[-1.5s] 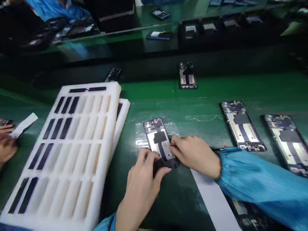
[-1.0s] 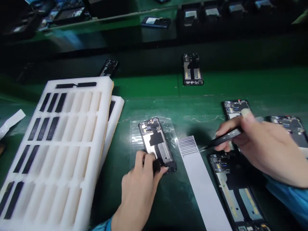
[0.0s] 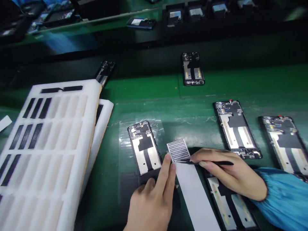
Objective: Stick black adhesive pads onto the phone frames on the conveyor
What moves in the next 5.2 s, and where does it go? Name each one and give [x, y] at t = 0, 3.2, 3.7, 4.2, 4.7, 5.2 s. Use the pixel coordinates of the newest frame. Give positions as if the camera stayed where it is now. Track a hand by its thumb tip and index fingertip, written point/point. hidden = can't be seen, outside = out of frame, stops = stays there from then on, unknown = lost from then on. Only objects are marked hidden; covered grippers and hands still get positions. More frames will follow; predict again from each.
black tweezers: [205, 162] hidden hidden [225, 206] [202, 160] [201, 150]
black and silver phone frame: [193, 69] [215, 43] [207, 87] [166, 203] stops
right hand: [201, 162]/[192, 163] [192, 55]/[198, 52] [198, 85]/[199, 96] [213, 172]/[203, 194] [201, 160]/[190, 158] [197, 146]/[186, 151]

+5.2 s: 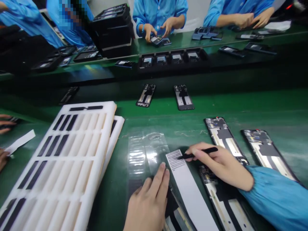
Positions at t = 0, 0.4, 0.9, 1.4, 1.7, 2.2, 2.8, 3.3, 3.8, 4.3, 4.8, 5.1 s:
black tweezers: [196, 153] [154, 171] [173, 174] [170, 182] [171, 181] [199, 145] [196, 163] [168, 122] [165, 129] [165, 129] [178, 158] [183, 169]
bunch of small black plastic modules: hidden hidden [127, 204] [139, 204] [138, 203] [125, 190] hidden hidden hidden hidden [146, 177] [148, 184]
left hand: [153, 192]/[166, 171] [117, 220]/[134, 191] [134, 204]/[137, 189] [130, 187]/[150, 184] [129, 186]/[149, 183] [129, 181]/[132, 173] [166, 193]/[174, 173] [137, 164]/[151, 144] [139, 159]/[152, 141] [140, 153]/[149, 140] [150, 177]/[160, 177] [153, 187]/[163, 192]
right hand: [192, 150]/[185, 156] [147, 170]/[147, 179] [160, 172]/[153, 179] [163, 176]/[156, 180] [163, 174]/[155, 180] [193, 143]/[184, 148] [193, 163]/[186, 166] [162, 115]/[163, 125] [162, 125]/[161, 132] [163, 124]/[160, 130] [173, 153]/[165, 162] [179, 165]/[168, 173]

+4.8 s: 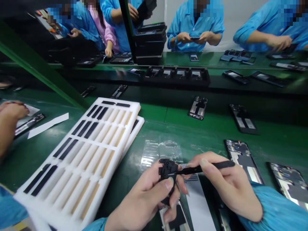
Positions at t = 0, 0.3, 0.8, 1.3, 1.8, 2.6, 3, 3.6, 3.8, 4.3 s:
black tweezers: [205, 167] [211, 179] [229, 176] [214, 181] [215, 182] [241, 177] [250, 192] outside hidden outside
black and silver phone frame: [230, 219] [230, 219] [230, 219] [230, 219] [230, 219] [230, 219] [230, 219] outside [232, 229] [234, 227]
bunch of small black plastic modules: [168, 176] [171, 183] [176, 186] hidden hidden hidden outside hidden hidden hidden
left hand: [173, 178]/[181, 181] [177, 187]/[185, 195] [171, 194]/[177, 168] [169, 203]/[185, 185] [178, 203]/[187, 184] [172, 200]/[185, 184] outside/[221, 230] outside outside outside
right hand: [200, 162]/[189, 168] [207, 174]/[194, 178] [222, 172]/[212, 175] [211, 180]/[202, 182] [210, 182]/[201, 182] [241, 173]/[225, 185] [246, 185]/[233, 197] outside/[261, 215] outside outside

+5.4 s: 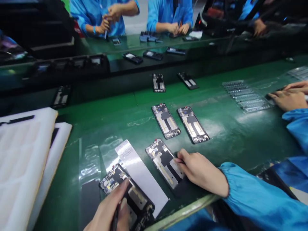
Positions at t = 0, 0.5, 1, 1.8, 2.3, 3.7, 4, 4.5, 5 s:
black tweezers: hidden hidden hidden [112, 140] [99, 144] [88, 160] [96, 159] [110, 116] [110, 127]
black and silver phone frame: [166, 164] [117, 95] stops
black and silver phone frame: [158, 82] [155, 77] [151, 128] [127, 154] stops
bunch of small black plastic modules: hidden hidden [98, 186] [96, 180] [77, 180] [70, 198] [68, 199] [86, 170] hidden
right hand: [178, 161]/[179, 161] [147, 85]/[151, 82] [146, 125]/[155, 129] [103, 135]/[114, 143] [88, 139]/[101, 147] [80, 156]/[83, 177] [87, 157]/[91, 176] [104, 110]/[111, 119] [104, 121]/[111, 129]

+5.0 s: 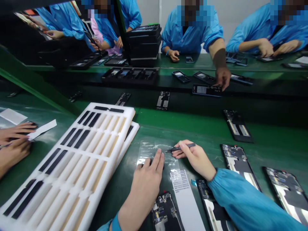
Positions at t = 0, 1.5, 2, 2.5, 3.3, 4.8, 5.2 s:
black tweezers: [179, 148] [187, 165] [229, 114] hidden hidden hidden hidden
bunch of small black plastic modules: hidden [160, 174] [160, 173] [156, 169] [149, 180] [164, 183] [169, 183]
phone with white battery: [207, 90] [207, 90] [207, 90] [205, 87] [175, 166] [174, 165] [175, 163]
blue phone back frame with camera rings: [207, 90] [207, 90] [207, 90] [205, 87] [176, 164] [192, 164] [194, 162]
left hand: [148, 173]/[162, 155] [163, 171]/[173, 174] [163, 169]/[168, 160] [159, 165]/[164, 158] [154, 177]/[159, 178] [167, 198]/[181, 187] [176, 191]/[187, 185]
right hand: [179, 142]/[175, 148] [182, 160]/[174, 166] [223, 89]/[217, 91] [205, 85]/[205, 87] [178, 151]/[183, 158] [200, 191]/[207, 194] [201, 186]/[206, 188]

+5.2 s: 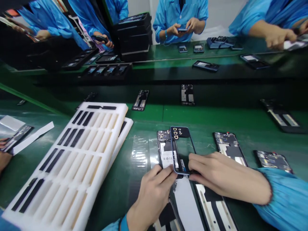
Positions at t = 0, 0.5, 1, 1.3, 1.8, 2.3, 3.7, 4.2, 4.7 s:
black tweezers: hidden hidden hidden hidden [223, 159] [210, 194] [177, 131] [169, 126] [219, 100]
bunch of small black plastic modules: [161, 173] [167, 173] [168, 169] hidden hidden hidden hidden hidden [152, 175]
left hand: [168, 179]/[179, 173] [170, 178]/[178, 175] [162, 176]/[177, 176] [158, 172]/[171, 160] [156, 195]/[166, 185] [172, 207]/[181, 191] [174, 202]/[179, 193] unknown
right hand: [190, 173]/[195, 174] [190, 175]/[192, 172] [189, 176]/[190, 172] [189, 179]/[192, 177] [229, 134]/[214, 157] [208, 192]/[199, 191] [171, 129]/[170, 136] [165, 122]/[165, 128] [207, 97]/[199, 96]

